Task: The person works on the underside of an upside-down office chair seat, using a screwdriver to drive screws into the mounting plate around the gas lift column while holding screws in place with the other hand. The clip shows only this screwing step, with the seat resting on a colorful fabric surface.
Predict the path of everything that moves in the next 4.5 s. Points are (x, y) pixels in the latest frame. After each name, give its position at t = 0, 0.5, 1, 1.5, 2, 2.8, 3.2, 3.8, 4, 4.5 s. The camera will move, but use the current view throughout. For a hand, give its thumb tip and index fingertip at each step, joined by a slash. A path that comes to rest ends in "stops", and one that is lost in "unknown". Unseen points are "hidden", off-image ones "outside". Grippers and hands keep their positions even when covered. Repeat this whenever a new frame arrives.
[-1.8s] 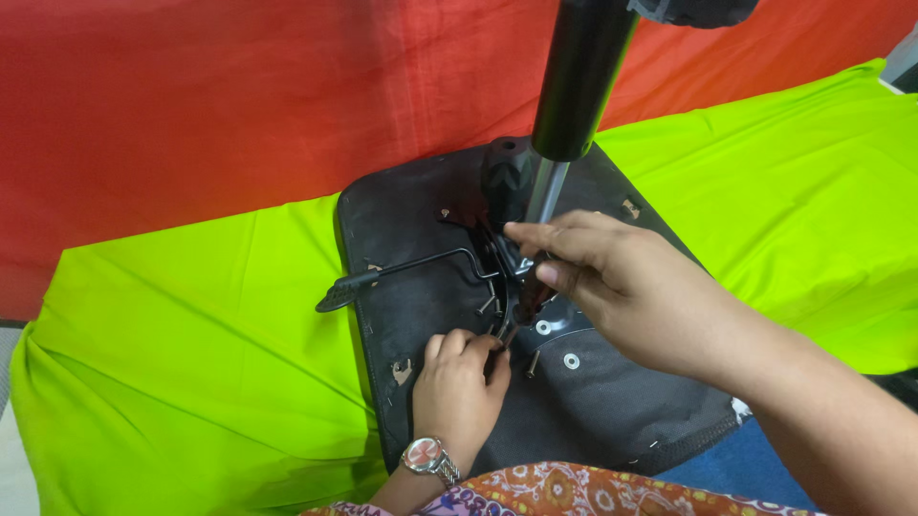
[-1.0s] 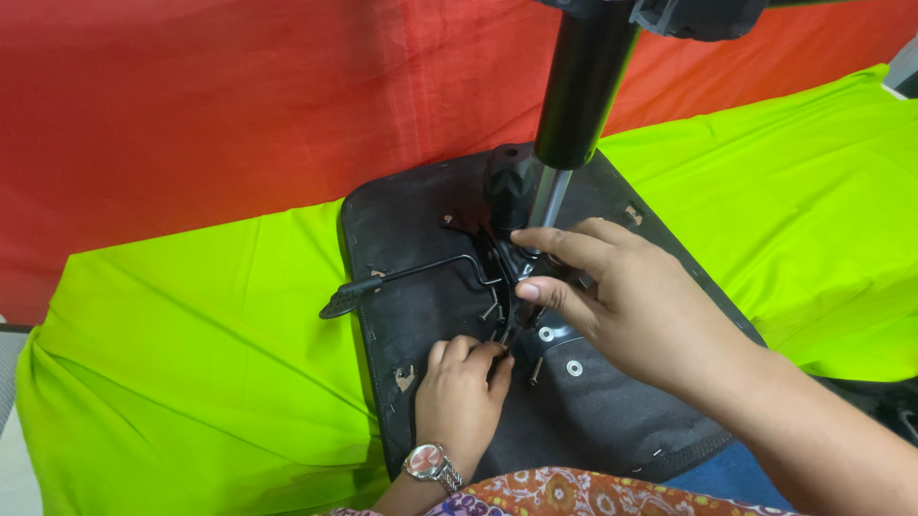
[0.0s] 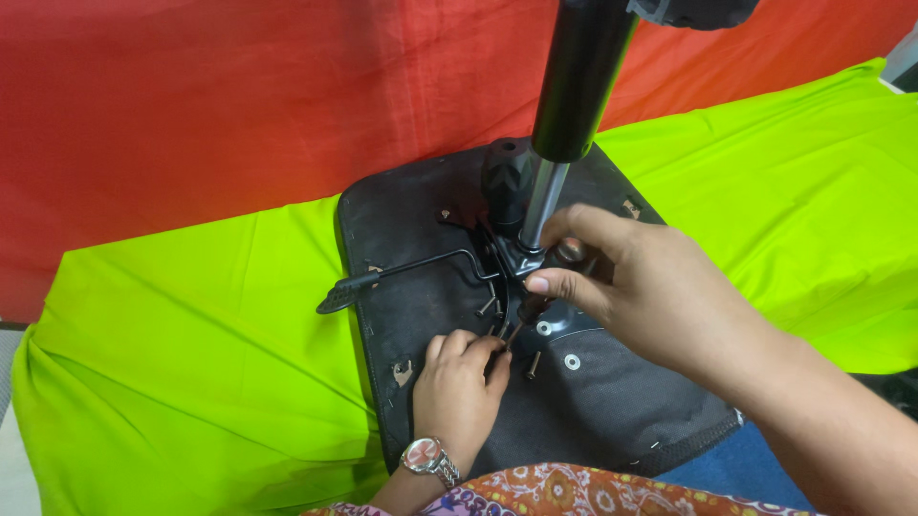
black and red screwdriver: (538, 298) (527, 298) (520, 297) (531, 297) (527, 308) (519, 305) (521, 301) (524, 285) (518, 288) (543, 285)
right hand: (529, 290)/(550, 245) (520, 299)/(537, 248) (514, 299)/(502, 260) (540, 291)/(511, 247) (513, 295)/(505, 208) (522, 321)/(493, 300) (507, 289)/(509, 252) (511, 298)/(508, 257) (499, 306)/(502, 265) (531, 266)/(567, 245)

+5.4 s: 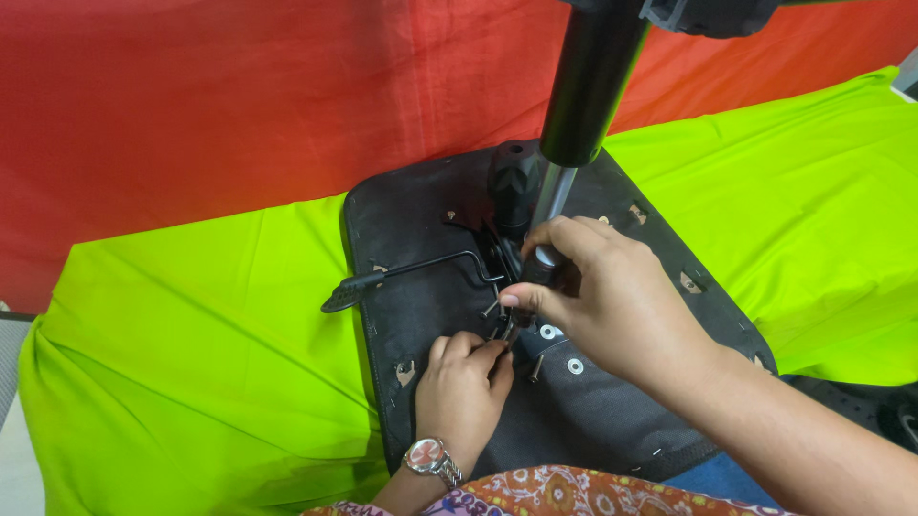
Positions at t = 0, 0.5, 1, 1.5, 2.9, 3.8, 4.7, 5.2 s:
black and red screwdriver: (531, 287) (522, 291) (530, 294) (519, 283) (516, 301) (513, 296) (523, 293) (531, 285)
right hand: (503, 305)/(536, 253) (518, 295)/(499, 246) (491, 308)/(527, 258) (509, 291)/(510, 245) (488, 320)/(492, 297) (490, 319)/(504, 280) (505, 310)/(503, 282) (529, 302)/(515, 222)

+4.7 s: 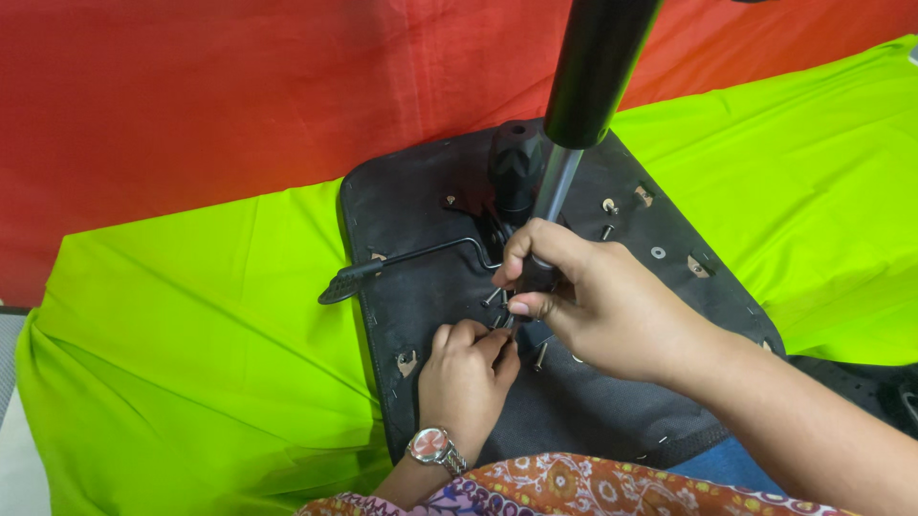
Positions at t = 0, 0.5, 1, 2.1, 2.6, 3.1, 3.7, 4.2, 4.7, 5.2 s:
black and red screwdriver: (531, 284) (540, 276) (529, 275) (532, 269) (519, 285) (530, 278) (652, 290) (683, 286) (673, 256) (707, 237)
silver washer: (578, 358) (578, 358) (578, 358) (578, 358) (578, 358) (578, 358) (578, 358) (681, 378) (714, 304) (660, 292)
silver washer: (550, 319) (550, 319) (550, 319) (550, 319) (550, 319) (550, 319) (550, 319) (550, 319) (569, 320) (591, 320)
left hand: (512, 348)/(504, 337) (515, 343)/(504, 334) (511, 345)/(503, 337) (515, 344)/(505, 336) (514, 345)/(504, 339) (510, 347)/(502, 336) (510, 333)/(501, 330) (540, 340)/(538, 322) (572, 325)/(562, 317) (597, 315)/(581, 316)
right hand: (512, 302)/(510, 273) (537, 293)/(523, 210) (506, 297)/(531, 240) (514, 285)/(531, 234) (552, 288)/(502, 264) (522, 288)/(532, 243) (692, 262)/(684, 251) (684, 222)/(682, 228) (617, 234)/(627, 226) (706, 170)/(724, 175)

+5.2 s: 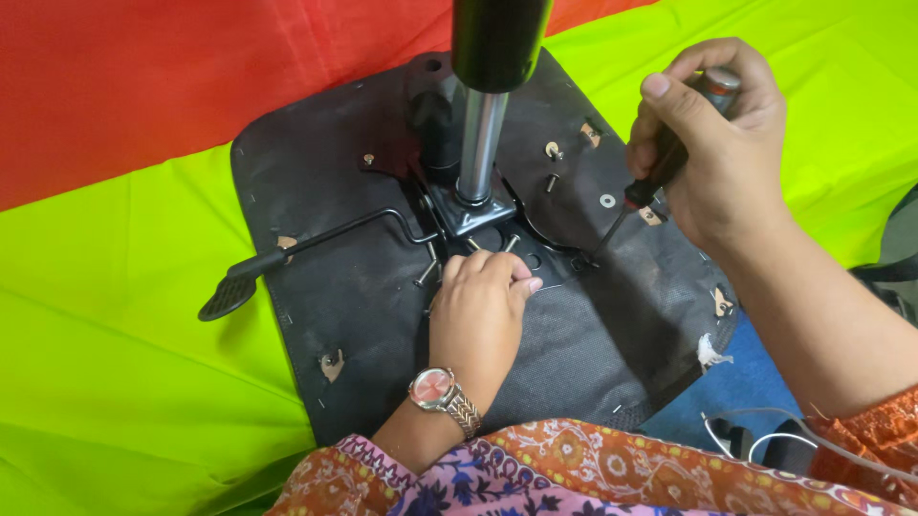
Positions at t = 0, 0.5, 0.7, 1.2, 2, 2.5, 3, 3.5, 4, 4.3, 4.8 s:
black and red screwdriver: (657, 175) (672, 197) (671, 199) (693, 190) (677, 193) (688, 188) (692, 182) (692, 180) (668, 208) (667, 202) (659, 190)
silver screw: (511, 244) (511, 244) (511, 244) (511, 244) (531, 246) (543, 248) (557, 265) (561, 270) stops
silver washer: (592, 264) (610, 274) (599, 270) (580, 262) (569, 269) (569, 269) (569, 269) (569, 269) hidden hidden hidden
silver washer: (532, 283) (558, 280) (555, 280) (548, 279) (537, 278) hidden hidden hidden hidden hidden hidden
left hand: (537, 280)/(520, 282) (561, 271)/(557, 263) (592, 283)/(587, 259) (572, 274)/(566, 257) (514, 247)/(501, 225) (555, 253)/(543, 234) (562, 270)/(561, 253) (575, 279)/(560, 255) (570, 276)/(560, 248) (567, 276)/(567, 254) (574, 277)/(564, 256)
right hand: (654, 85)/(676, 89) (687, 110)/(706, 116) (688, 112)/(706, 110) (711, 99)/(727, 100) (671, 157)/(677, 122) (686, 160)/(702, 123) (691, 148)/(709, 107) (701, 163)/(721, 116) (666, 200)/(673, 155) (650, 212)/(649, 160) (627, 201)/(631, 162)

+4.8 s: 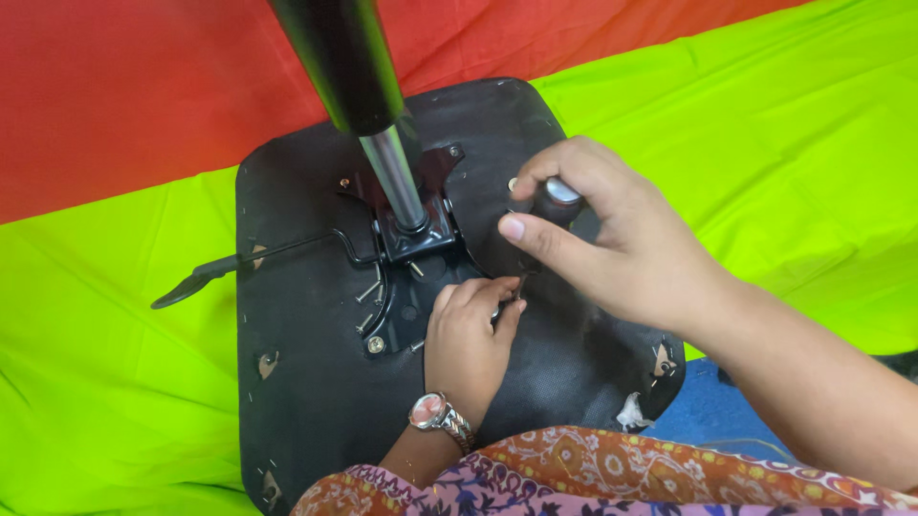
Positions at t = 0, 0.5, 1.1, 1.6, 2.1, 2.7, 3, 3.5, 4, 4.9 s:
black and red screwdriver: (545, 222) (537, 243) (538, 240) (537, 242) (540, 242) (552, 250) (540, 256) (534, 246) stops
left hand: (520, 304)/(514, 282) (517, 312)/(517, 286) (519, 310)/(518, 289) (520, 311)/(518, 293) (514, 311)/(516, 288) (516, 319)/(518, 292) (519, 315)/(505, 297) stops
right hand: (512, 231)/(518, 193) (530, 229)/(506, 190) (528, 233)/(497, 189) (517, 217)/(500, 163) (518, 235)/(507, 142) (509, 248)/(508, 190) (508, 265)/(479, 199) (512, 229)/(486, 133) (516, 232)/(483, 151) (508, 238)/(491, 147)

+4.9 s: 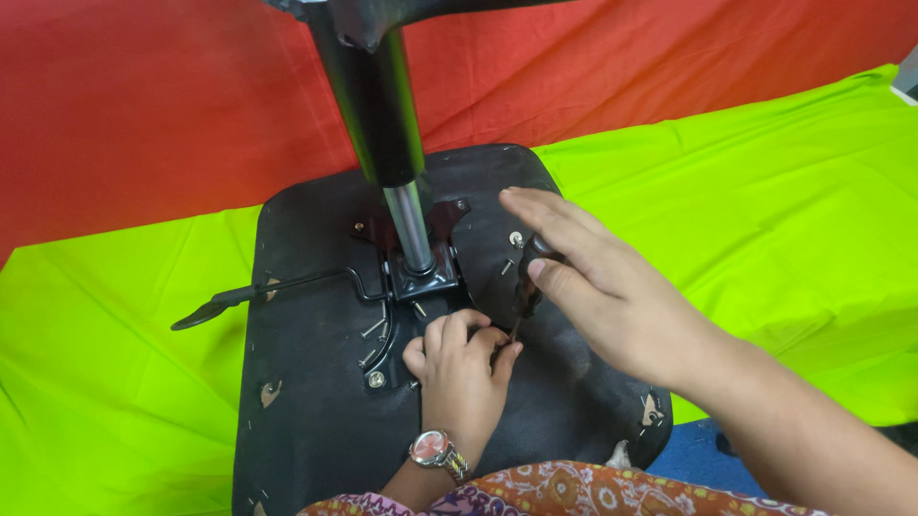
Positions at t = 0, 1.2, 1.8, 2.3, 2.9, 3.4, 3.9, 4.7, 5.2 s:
black and red screwdriver: (528, 287) (527, 286) (526, 291) (540, 288) (524, 273) (513, 262) (563, 281) (537, 292) (535, 284)
left hand: (518, 347)/(503, 342) (517, 356)/(509, 340) (516, 355)/(506, 342) (495, 342)/(478, 304) (519, 202)/(487, 166) (535, 224)/(541, 187) (525, 230)/(560, 227) (526, 340)/(518, 320) (518, 348)/(512, 327)
right hand: (510, 277)/(499, 201) (507, 285)/(500, 238) (501, 295)/(500, 261) (505, 292)/(499, 252) (600, 243)/(506, 229) (628, 191)/(636, 276) (564, 221)/(525, 256) (544, 291)/(509, 230) (524, 294)/(496, 219)

